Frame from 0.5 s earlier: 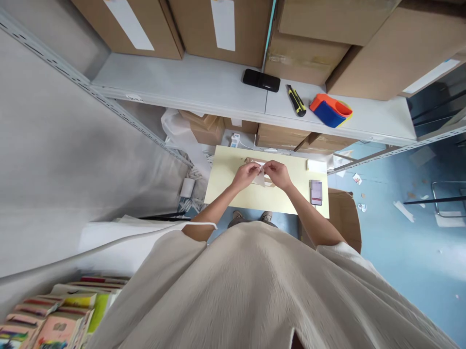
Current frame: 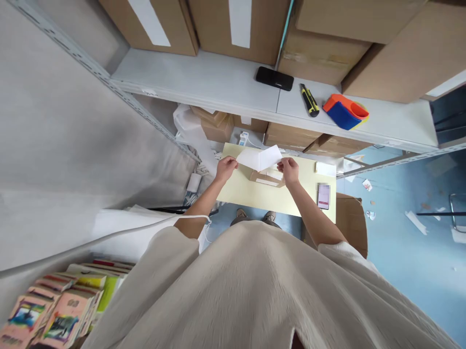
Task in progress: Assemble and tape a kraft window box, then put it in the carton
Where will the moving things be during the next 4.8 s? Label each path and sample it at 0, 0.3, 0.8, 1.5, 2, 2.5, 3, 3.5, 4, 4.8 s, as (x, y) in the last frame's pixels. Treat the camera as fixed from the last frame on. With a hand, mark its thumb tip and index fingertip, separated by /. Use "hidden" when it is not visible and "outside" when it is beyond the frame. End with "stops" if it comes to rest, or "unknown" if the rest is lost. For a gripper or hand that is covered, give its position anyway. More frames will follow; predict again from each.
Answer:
white adhesive label: (269, 157) (260, 155) (243, 157) (247, 158) (280, 157) (285, 166) (283, 166) (276, 164) (271, 169) (269, 169)
white label backing paper: (248, 158) (223, 160) (176, 164) hidden hidden hidden hidden hidden hidden hidden
left hand: (237, 162)/(236, 163) (211, 164)/(210, 166) (189, 164)/(187, 164) (234, 157)/(231, 159) (280, 156)/(272, 161) (283, 163)/(276, 164) (277, 163)/(270, 165) (262, 166)/(261, 166) (260, 169)/(259, 170) (264, 181)/(267, 164)
right hand: (281, 157)/(282, 162) (272, 150)/(274, 156) (248, 147)/(253, 154) (252, 152)/(255, 158) (275, 161)/(275, 165) (295, 169)/(294, 169) (290, 174)/(292, 180) (286, 171)/(287, 175) (281, 177)/(280, 179) (268, 180)/(273, 166)

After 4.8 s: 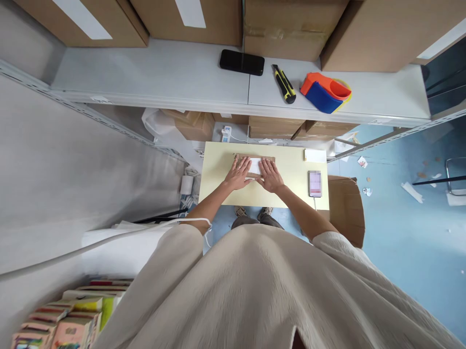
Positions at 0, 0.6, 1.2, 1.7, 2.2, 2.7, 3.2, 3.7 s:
small kraft window box: (254, 166) (255, 167) (252, 170) (269, 173) (310, 192) (358, 211) (372, 217) (361, 226)
white adhesive label: (254, 166) (256, 166) (255, 169) (271, 173) (312, 193) (360, 213) (374, 219) (362, 227)
left hand: (251, 179)/(252, 161) (247, 179)/(244, 159) (239, 176)/(237, 157) (252, 174)/(254, 154) (293, 188)/(298, 171) (340, 201)/(352, 190) (362, 201)/(370, 198) (349, 224)/(354, 219)
right hand: (255, 178)/(259, 162) (263, 180)/(269, 159) (263, 184)/(265, 159) (273, 191)/(287, 164) (313, 211)/(328, 189) (351, 230)/(374, 217) (363, 231)/(383, 228) (354, 237)/(364, 236)

